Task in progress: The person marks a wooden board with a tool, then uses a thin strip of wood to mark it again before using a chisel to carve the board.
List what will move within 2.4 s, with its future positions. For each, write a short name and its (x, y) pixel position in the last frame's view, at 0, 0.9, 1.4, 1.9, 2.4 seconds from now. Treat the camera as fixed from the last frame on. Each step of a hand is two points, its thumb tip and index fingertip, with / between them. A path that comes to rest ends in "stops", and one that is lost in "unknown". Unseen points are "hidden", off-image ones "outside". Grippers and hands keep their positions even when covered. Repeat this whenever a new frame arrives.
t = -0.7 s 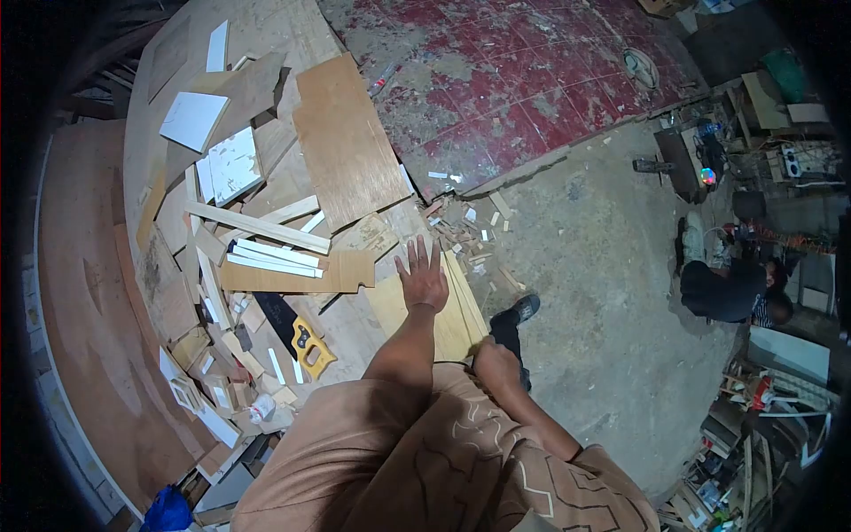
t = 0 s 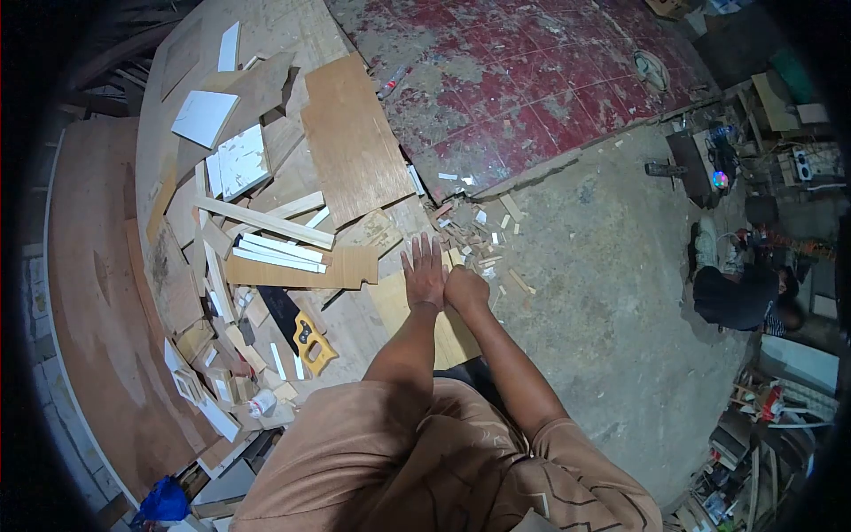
small thin marking tool: (449, 270) (448, 269) (449, 272) (466, 301) hidden
right hand: (445, 270)/(455, 279) (450, 271)/(457, 277) (450, 272)/(457, 279) (472, 310)/(474, 310) unknown

